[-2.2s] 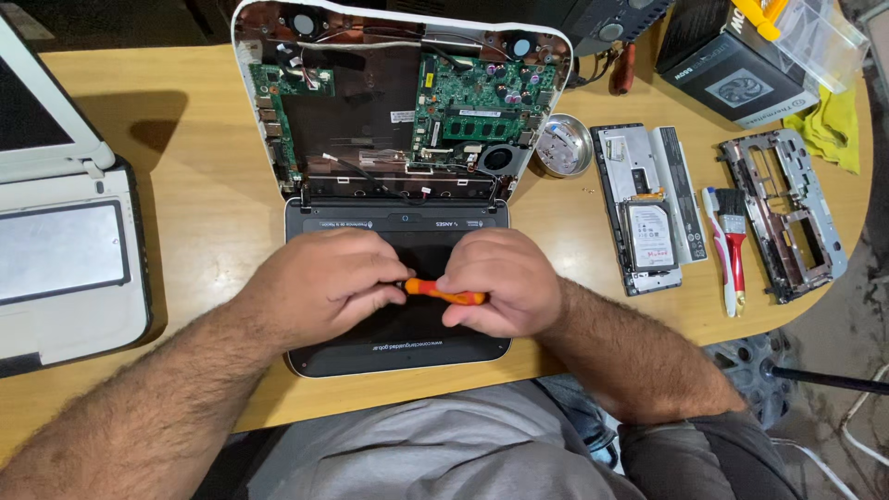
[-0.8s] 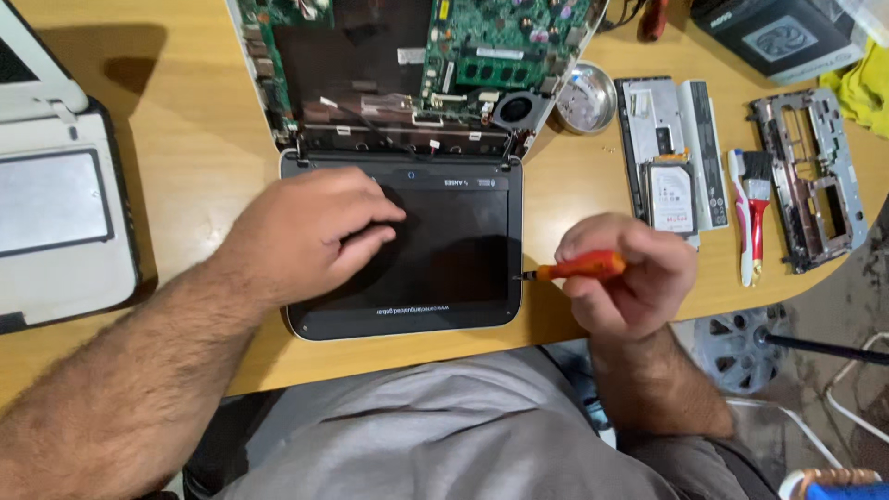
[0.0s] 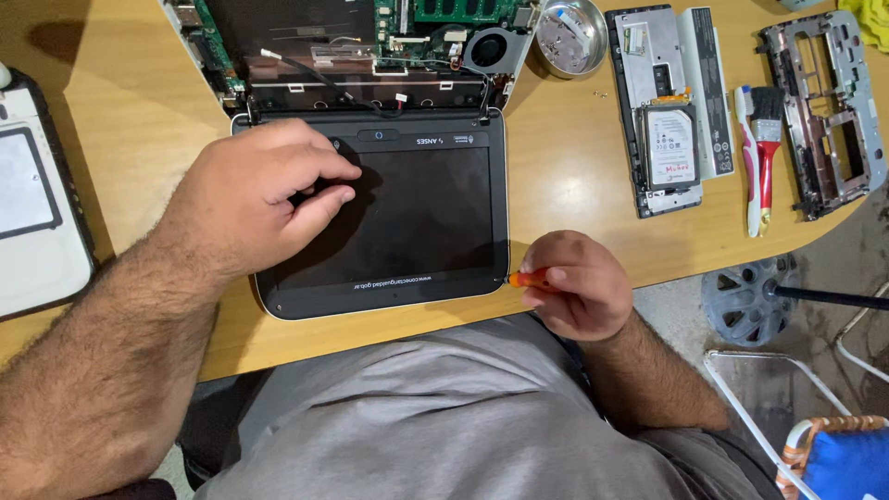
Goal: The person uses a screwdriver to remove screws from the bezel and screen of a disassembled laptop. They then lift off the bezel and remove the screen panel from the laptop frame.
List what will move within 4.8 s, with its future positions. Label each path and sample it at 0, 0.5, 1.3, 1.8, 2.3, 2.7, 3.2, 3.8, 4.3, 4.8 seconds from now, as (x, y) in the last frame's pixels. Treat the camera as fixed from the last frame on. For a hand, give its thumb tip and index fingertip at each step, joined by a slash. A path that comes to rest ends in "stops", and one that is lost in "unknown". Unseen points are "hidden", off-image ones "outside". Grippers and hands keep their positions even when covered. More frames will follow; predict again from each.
right hand: (528, 293)/(551, 274) (541, 294)/(531, 289) (543, 294)/(539, 306) (566, 289)/(543, 296) (575, 322)/(546, 298) (568, 301)/(546, 294) (541, 312)/(545, 302) (568, 279)/(545, 286) (560, 333)/(546, 298) (541, 306)/(547, 290)

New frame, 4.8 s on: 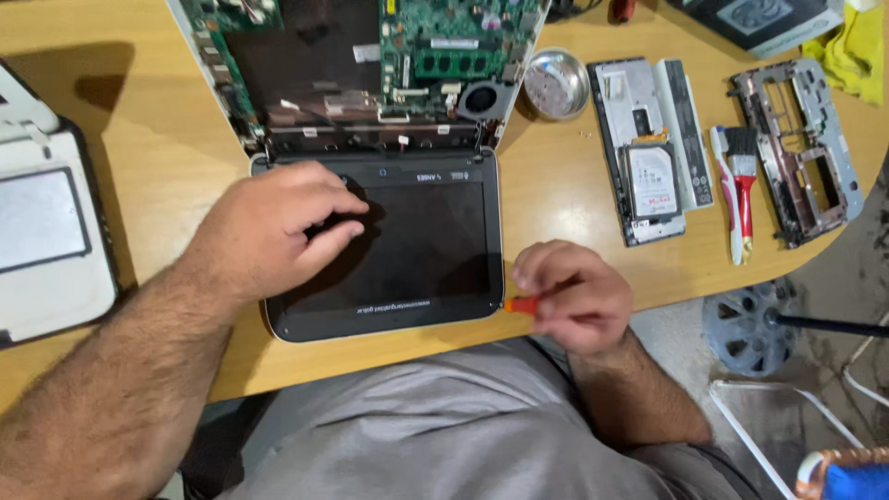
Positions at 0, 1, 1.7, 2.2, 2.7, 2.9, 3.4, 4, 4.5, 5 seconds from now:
orange and red screwdriver: (524, 304) (522, 306) (549, 285) (477, 292) (487, 288) hidden hidden hidden hidden hidden
tiny silver screw: (493, 304) (492, 304) (495, 295) (412, 294) (420, 294) (424, 291) (413, 272) hidden hidden hidden
left hand: (355, 226)/(366, 208) (353, 227)/(364, 208) (362, 234)/(371, 212) (432, 310)/(429, 291) (414, 289)/(414, 293) (419, 288)/(420, 297) (413, 272)/(415, 282) (371, 244)/(376, 232) (375, 250)/(381, 235) (376, 254)/(384, 237)
right hand: (532, 329)/(537, 314) (509, 338)/(528, 316) (578, 290)/(596, 272) (509, 307)/(530, 293) (519, 297)/(537, 300) (485, 319)/(493, 319) (420, 277)/(407, 269) (570, 182)/(570, 179) (588, 134)/(587, 144) (587, 134)/(591, 141)

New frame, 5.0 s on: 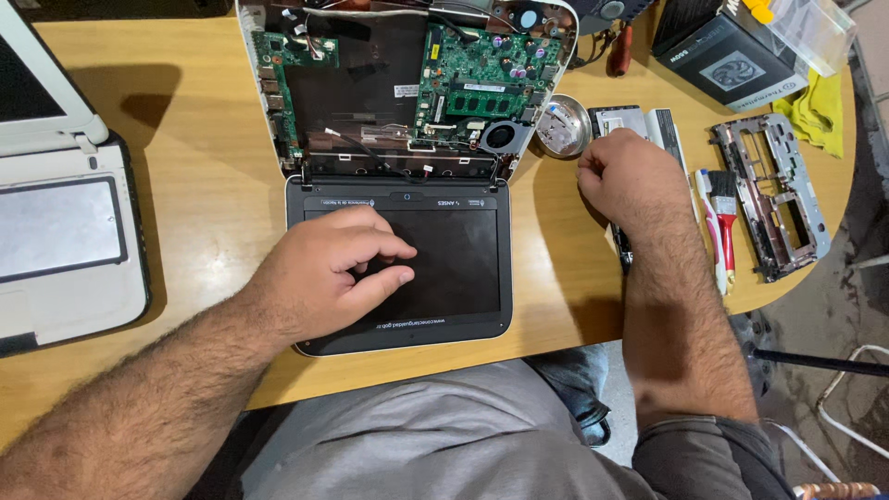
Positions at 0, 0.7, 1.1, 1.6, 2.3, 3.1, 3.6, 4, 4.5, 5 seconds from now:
orange and red screwdriver: hidden (476, 263) (318, 312) (292, 365) hidden hidden hidden hidden (298, 353) hidden
left hand: (406, 271)/(414, 256) (379, 235)/(387, 225) (331, 208)/(335, 202) (304, 280)/(301, 267) (308, 283)/(304, 266) (304, 285)/(310, 268) stops
right hand: (590, 172)/(593, 178) (466, 261)/(446, 229) (321, 326)/(311, 294) (288, 373)/(272, 360) (301, 367)/(277, 372) (307, 363)/(281, 369) (317, 356)/(278, 378) (304, 369)/(278, 375) (305, 373)/(271, 383) (297, 383)/(278, 378)

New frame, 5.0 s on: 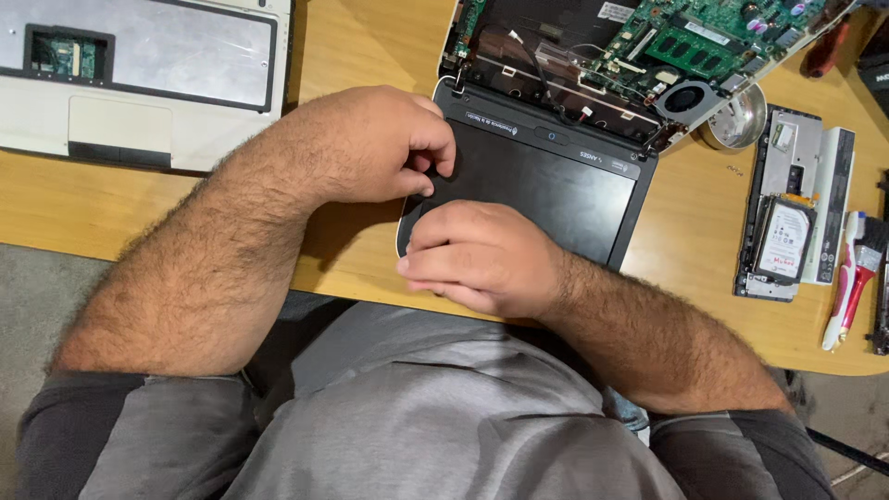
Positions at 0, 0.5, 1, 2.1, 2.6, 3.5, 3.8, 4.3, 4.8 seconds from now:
left hand: (423, 190)/(438, 177) (422, 190)/(437, 176) (423, 190)/(438, 176) (416, 192)/(443, 185) (412, 254)/(410, 266) (428, 280)/(423, 237) (417, 261)/(408, 258) (418, 261)/(409, 261) (405, 257)/(412, 269)
right hand: (412, 282)/(401, 270) (427, 264)/(399, 268) (402, 301)/(398, 269) (418, 272)/(403, 271) (432, 271)/(402, 277) (408, 280)/(391, 270) (432, 275)/(397, 271) (428, 263)/(395, 256) (432, 251)/(398, 263)

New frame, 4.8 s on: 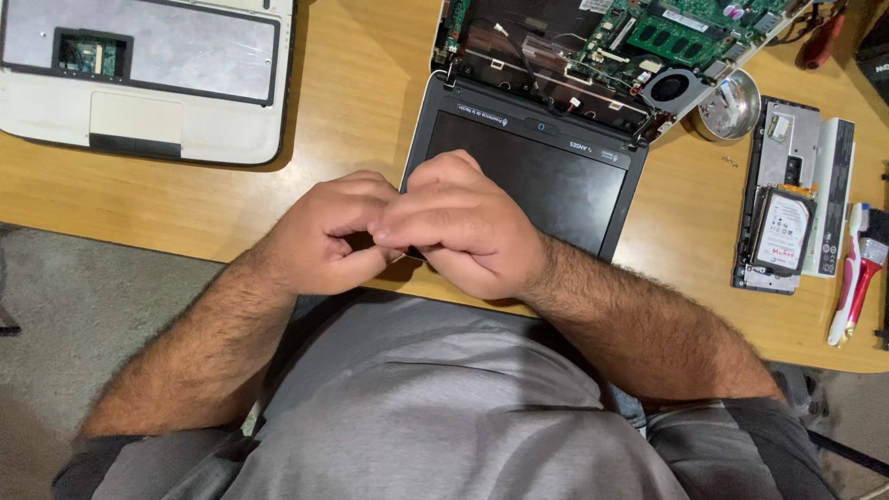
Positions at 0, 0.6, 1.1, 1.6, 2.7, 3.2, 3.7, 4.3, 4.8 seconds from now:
orange and red screwdriver: (406, 244) (406, 244) (397, 240) (354, 203) (340, 192) (479, 142) (521, 134) (520, 151) (521, 155)
tiny silver screw: hidden hidden hidden (416, 232) (421, 192) hidden hidden hidden hidden
left hand: (393, 239)/(399, 249) (406, 244)/(406, 241) (405, 245)/(400, 239) (387, 217)/(378, 202) (365, 209)/(344, 194) (489, 175)/(485, 159) (530, 153)/(533, 154) (527, 167)/(534, 170) (527, 167)/(531, 170)
right hand: (414, 228)/(381, 238) (417, 239)/(380, 229) (413, 241)/(377, 219) (433, 206)/(412, 182) (429, 185)/(431, 186) (863, 87)/(866, 104) (745, 148)/(740, 155) (751, 142)/(746, 139) (729, 145)/(727, 147)

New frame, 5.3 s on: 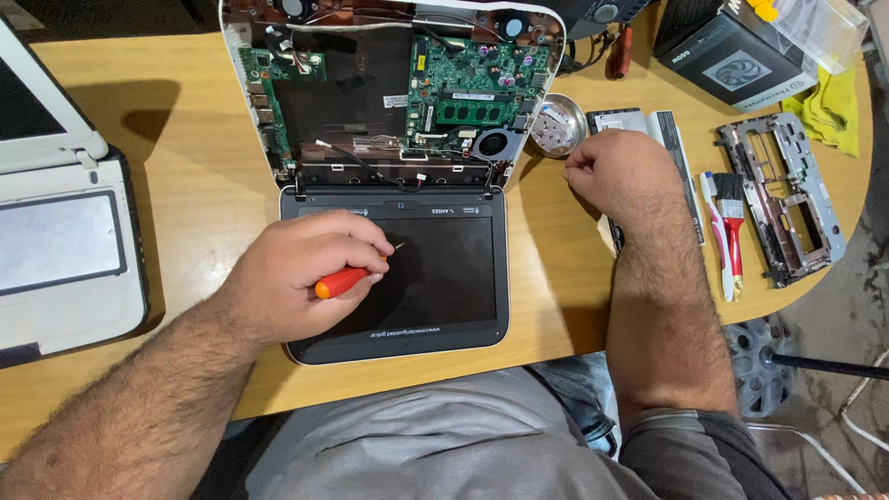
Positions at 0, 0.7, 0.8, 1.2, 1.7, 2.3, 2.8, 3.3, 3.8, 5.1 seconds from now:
orange and red screwdriver: (351, 275) (361, 262) (388, 281) (426, 330) (449, 281) (574, 259) (565, 267) stops
left hand: (377, 271)/(381, 275) (386, 284)/(395, 244) (398, 304)/(415, 259) (422, 351)/(418, 325) (390, 284)/(385, 286) (387, 354)/(384, 310) (378, 358)/(401, 325) (380, 363)/(403, 321) (405, 363)/(395, 330) (402, 369)/(402, 329)
right hand: (571, 169)/(574, 165) (551, 170)/(561, 173) (516, 236)/(519, 199) (430, 346)/(412, 320) (474, 292)/(476, 275) (573, 274)/(595, 273) (559, 286)/(568, 282) (502, 349)/(501, 326) (431, 363)/(431, 330) (495, 358)/(492, 318)

